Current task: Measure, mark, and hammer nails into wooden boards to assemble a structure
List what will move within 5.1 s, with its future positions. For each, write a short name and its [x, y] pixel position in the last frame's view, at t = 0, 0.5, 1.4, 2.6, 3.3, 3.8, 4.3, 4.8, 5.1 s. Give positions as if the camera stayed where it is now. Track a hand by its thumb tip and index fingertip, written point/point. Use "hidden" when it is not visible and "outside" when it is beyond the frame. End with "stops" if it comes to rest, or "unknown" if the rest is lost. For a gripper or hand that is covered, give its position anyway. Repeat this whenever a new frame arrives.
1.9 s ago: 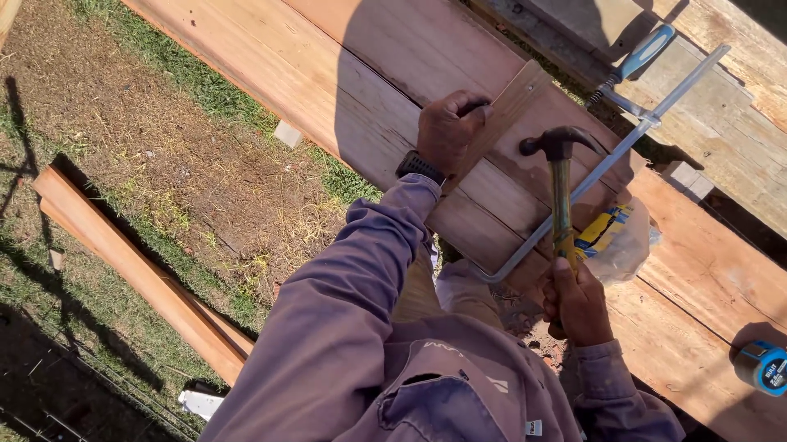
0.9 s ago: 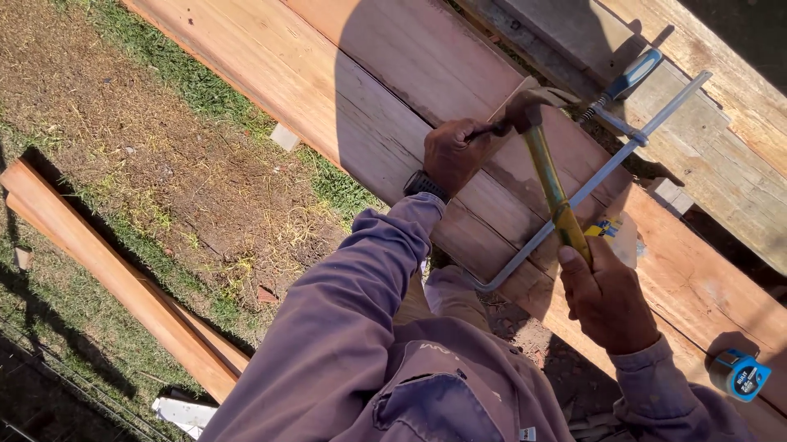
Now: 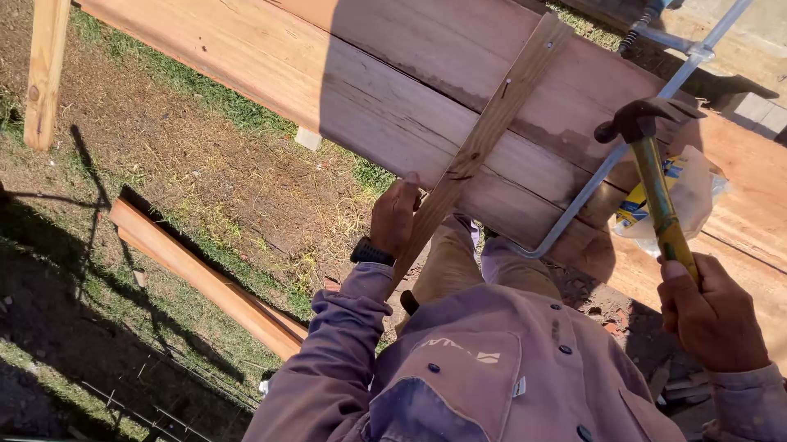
claw hammer with yellow handle: [660, 206] [660, 216] [663, 102] outside [614, 142] outside outside [646, 238] outside
left hand: [412, 174]/[415, 206] [449, 194]/[437, 207] [453, 197]/[432, 209] [446, 202]/[427, 210] [451, 199]/[430, 209] [448, 200]/[429, 208] [449, 200]/[429, 209] [459, 192]/[427, 201] [663, 206]/[665, 197]
right hand: [670, 263]/[660, 270] [669, 273]/[673, 295] [660, 196]/[663, 209] outside [613, 238]/[624, 232] [688, 220]/[702, 219] outside [659, 294]/[640, 297] [763, 344]/[754, 363]

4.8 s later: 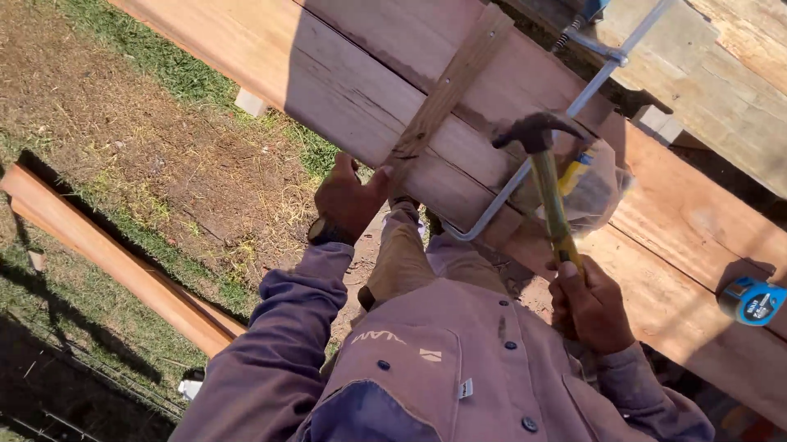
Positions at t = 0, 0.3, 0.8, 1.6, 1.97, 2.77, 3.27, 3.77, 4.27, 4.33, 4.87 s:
claw hammer with yellow handle: [553, 211] [664, 262] [647, 295] [642, 281] [634, 282] [641, 287] [644, 276] [663, 289] [571, 286] [549, 275] [480, 200]
clear plastic bag of nails: [590, 188] [590, 188] [600, 199] [577, 188] [585, 191] [571, 185] stops
steel nail: hidden hidden hidden hidden hidden [562, 149] [487, 138] [410, 126] [401, 122] stops
left hand: [390, 166]/[359, 174] [567, 180]/[568, 172] [601, 199]/[592, 195] [556, 179]/[548, 185] [560, 179]/[565, 186] [555, 132]/[551, 149] [421, 129]/[407, 130] [411, 129]/[410, 121] [412, 120]/[413, 110] stops
right hand: [563, 260]/[548, 266] [642, 305]/[636, 323] [629, 327]/[623, 332] [623, 322]/[612, 318] [611, 317]/[606, 320] [618, 318]/[609, 327] [619, 327]/[609, 322] [637, 329]/[630, 344] [555, 329]/[551, 338] [541, 318]/[538, 339] [476, 248]/[478, 245]

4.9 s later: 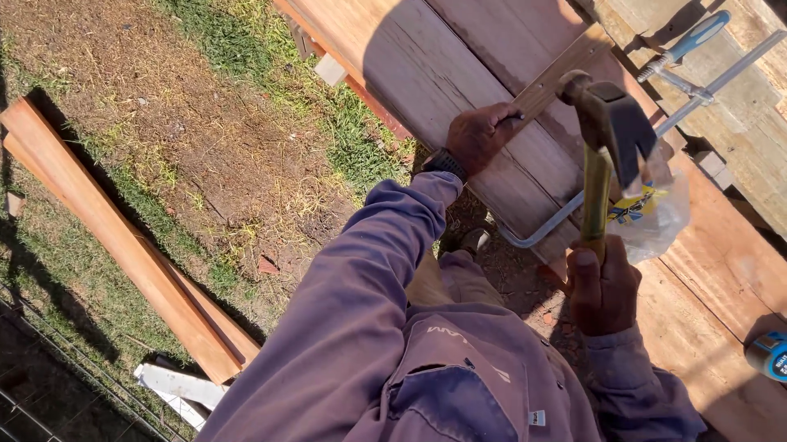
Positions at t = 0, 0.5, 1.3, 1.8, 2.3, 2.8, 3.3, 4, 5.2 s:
claw hammer with yellow handle: [595, 203] [668, 231] [581, 178] [556, 182] [573, 186] [565, 187] [583, 219] [583, 220] [540, 212]
steel nail: [513, 117] [507, 133] stops
steel nail: hidden hidden hidden hidden hidden hidden hidden [441, 172] [437, 203]
left hand: [517, 121]/[521, 111] [458, 138]/[447, 144] [456, 172]/[443, 178] [459, 169]/[441, 177] [461, 170]/[443, 175] [461, 170]/[445, 176] [407, 163]/[414, 157] [463, 155]/[459, 149] [470, 165]/[459, 167]
right hand: [584, 248]/[577, 249] [614, 276]/[602, 260] [585, 213]/[583, 229] [572, 217]/[577, 233] [590, 231]/[583, 237] [588, 220]/[583, 237] [589, 252]/[585, 272] [588, 251]/[589, 272] [576, 249]/[592, 248]

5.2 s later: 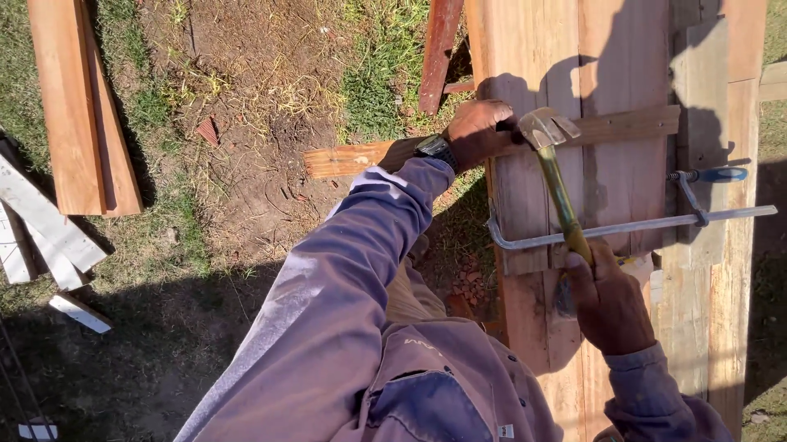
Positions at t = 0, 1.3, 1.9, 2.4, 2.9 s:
claw hammer with yellow handle: [563, 209] [721, 138] [745, 242] [698, 131] [607, 183]
steel nail: [509, 126] [497, 154] stops
left hand: [528, 133]/[509, 133] [468, 163]/[455, 130] [460, 157]/[450, 125] [459, 123]/[455, 116] [463, 162]/[451, 134]
right hand: [575, 256]/[582, 266] [685, 233]/[661, 223] [771, 224]/[756, 224] [647, 233]/[641, 244] [630, 235]/[615, 238]

